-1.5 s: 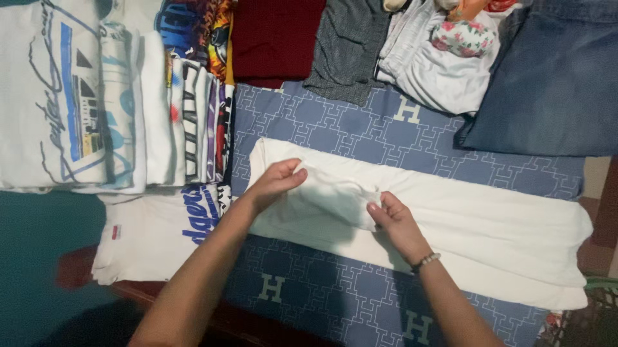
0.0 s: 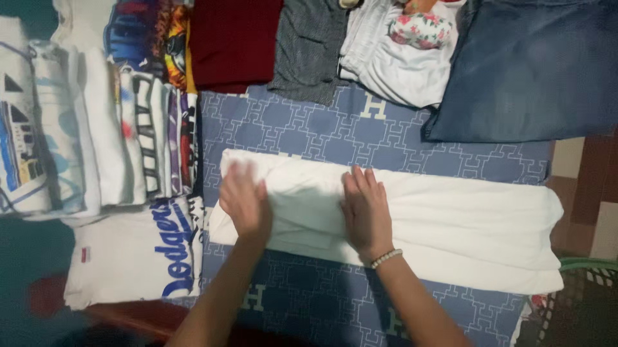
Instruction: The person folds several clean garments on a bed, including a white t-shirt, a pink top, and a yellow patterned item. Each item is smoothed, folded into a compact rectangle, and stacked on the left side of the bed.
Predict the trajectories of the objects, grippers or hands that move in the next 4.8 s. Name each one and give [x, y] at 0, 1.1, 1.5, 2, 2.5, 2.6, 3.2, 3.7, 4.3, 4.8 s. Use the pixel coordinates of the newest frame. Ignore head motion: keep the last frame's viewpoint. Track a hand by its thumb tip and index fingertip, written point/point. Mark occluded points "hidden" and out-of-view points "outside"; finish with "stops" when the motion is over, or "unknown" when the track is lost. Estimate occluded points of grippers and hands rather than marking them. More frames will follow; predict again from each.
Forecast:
white t-shirt with basketball hoop print: [386, 220] [386, 221] [389, 226] [385, 225] [360, 230] [353, 227] [345, 223] [338, 222] [278, 203] [285, 198]
left hand: [257, 182]/[247, 169] [315, 178]/[308, 155] [382, 211]/[375, 178] [511, 268]/[514, 231] [397, 219]/[416, 212] [394, 220]/[402, 209] [387, 243]/[386, 208] [385, 235]/[382, 207] [243, 188]/[252, 175] [236, 177]/[235, 175]
right hand: [346, 201]/[348, 177] [456, 191]/[460, 193] [490, 217]/[515, 195] [536, 259]/[526, 235] [414, 262]/[449, 211] [395, 259]/[421, 213] [434, 248]/[447, 222] [415, 252]/[437, 203] [296, 218]/[314, 182] [313, 191]/[337, 168]

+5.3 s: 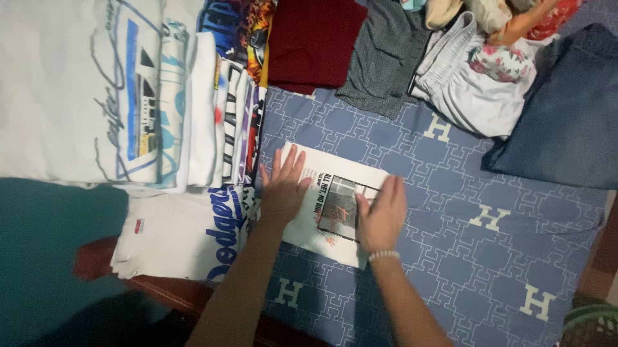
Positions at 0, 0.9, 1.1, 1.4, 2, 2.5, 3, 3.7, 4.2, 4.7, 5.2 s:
white t-shirt with basketball hoop print: [328, 205] [377, 226] [371, 221] [368, 224] [388, 245] [389, 239] [400, 250] [104, 11] [149, 65] [129, 72] [51, 66]
left hand: [312, 180]/[302, 153] [331, 207]/[349, 201] [338, 236]/[330, 230] [333, 247]/[329, 261] [358, 275]/[346, 269] [364, 201]/[353, 190] [372, 222]/[359, 210] outside [137, 10]/outside [125, 31]/outside [463, 253]/[515, 203]
right hand: [357, 197]/[389, 176] [379, 303]/[366, 280] [402, 293]/[413, 275] [418, 269]/[417, 276] [398, 293]/[405, 278] [420, 283]/[423, 273] [437, 292]/[453, 275] [93, 26]/outside [155, 49]/outside [245, 156]/[262, 114] [489, 314]/[519, 301]

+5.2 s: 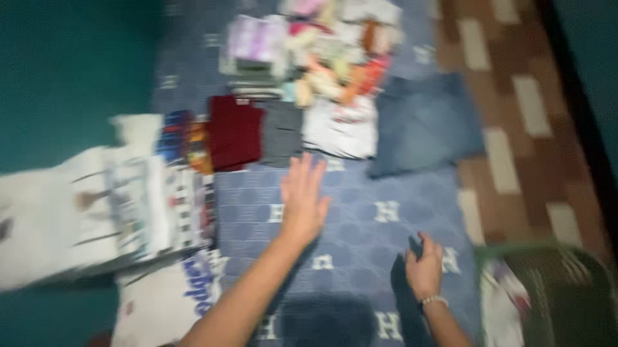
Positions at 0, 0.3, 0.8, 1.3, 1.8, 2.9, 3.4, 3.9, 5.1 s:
white t-shirt with red-orange logo and pink lettering: [502, 301] [502, 301] [511, 309] [524, 301] [562, 281] [375, 234] [368, 236] [380, 236] [370, 234]
left hand: [328, 202]/[321, 163] [467, 266]/[474, 228] [484, 250]/[487, 240] [483, 249]/[490, 236] [514, 279]/[515, 270] [297, 211]/[292, 200] [449, 251]/[447, 242] [384, 244]/[388, 233] [398, 224]/[405, 221]
right hand: [410, 253]/[422, 234] [497, 303]/[503, 291] [489, 319]/[488, 317] [516, 304]/[517, 293] outside [497, 251]/[504, 257] [489, 269]/[499, 263] [432, 310]/[431, 300] [481, 292]/[489, 303]

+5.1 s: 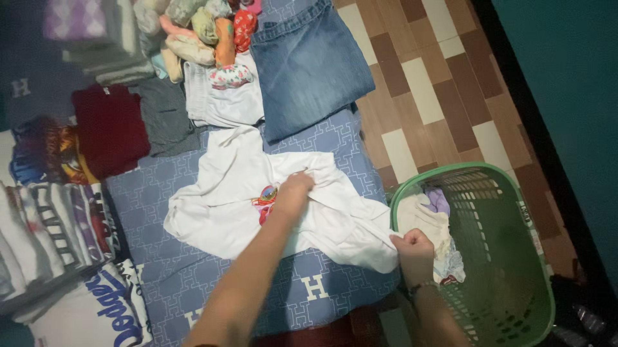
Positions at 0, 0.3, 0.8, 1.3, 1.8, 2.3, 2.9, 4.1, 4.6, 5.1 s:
white t-shirt with red-orange logo and pink lettering: [280, 207] [275, 212] [213, 244] outside outside outside hidden [135, 184] [257, 201] [260, 171]
left hand: [303, 191]/[309, 186] [252, 175]/[243, 170] outside unknown
right hand: [393, 236]/[401, 243] [414, 241]/[417, 236] [465, 190]/[455, 188] unknown

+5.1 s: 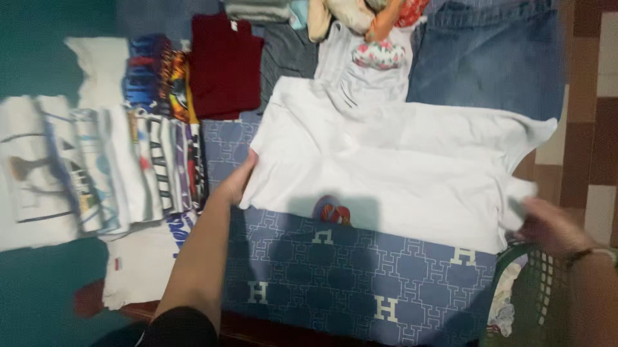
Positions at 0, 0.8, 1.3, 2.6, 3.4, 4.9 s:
white t-shirt with red-orange logo and pink lettering: [381, 169] [374, 185] [368, 202] [370, 189] [364, 187] [369, 231]
left hand: [254, 153]/[265, 161] [226, 221]/[227, 212] [221, 240]/[221, 229] [238, 197]/[247, 193] [252, 111]/[248, 103] [260, 206]/[258, 190]
right hand: [524, 199]/[517, 207] [514, 270]/[518, 255] [489, 291]/[512, 266] [338, 209]/[336, 205] [485, 149]/[498, 143] [298, 230]/[299, 217]

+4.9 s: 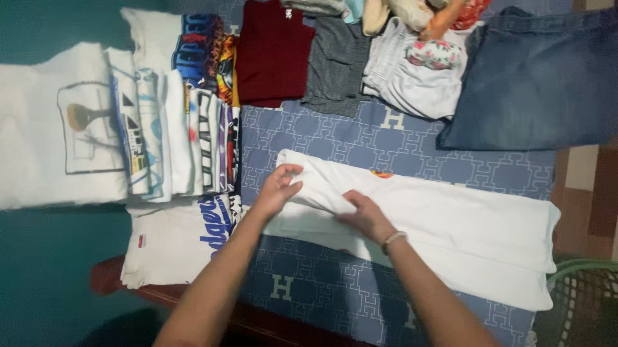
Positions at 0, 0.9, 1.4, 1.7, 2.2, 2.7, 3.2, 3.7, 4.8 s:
white t-shirt with red-orange logo and pink lettering: [410, 227] [401, 220] [398, 221] [380, 218] [361, 207] [365, 204] [327, 189] [322, 189] [331, 208]
left hand: [300, 187]/[300, 171] [282, 150]/[274, 154] [416, 235]/[420, 217] [427, 214]/[427, 206] [403, 208]/[393, 172] [402, 221]/[397, 198] [314, 175]/[312, 171] [285, 187]/[273, 161] [317, 206]/[301, 186]
right hand: [336, 216]/[338, 203] [519, 223]/[538, 230] [525, 247]/[533, 247] [481, 237]/[485, 221] [439, 239]/[465, 223] [429, 232]/[444, 221] [330, 226]/[339, 194] [349, 203]/[367, 198] [341, 277]/[326, 263]

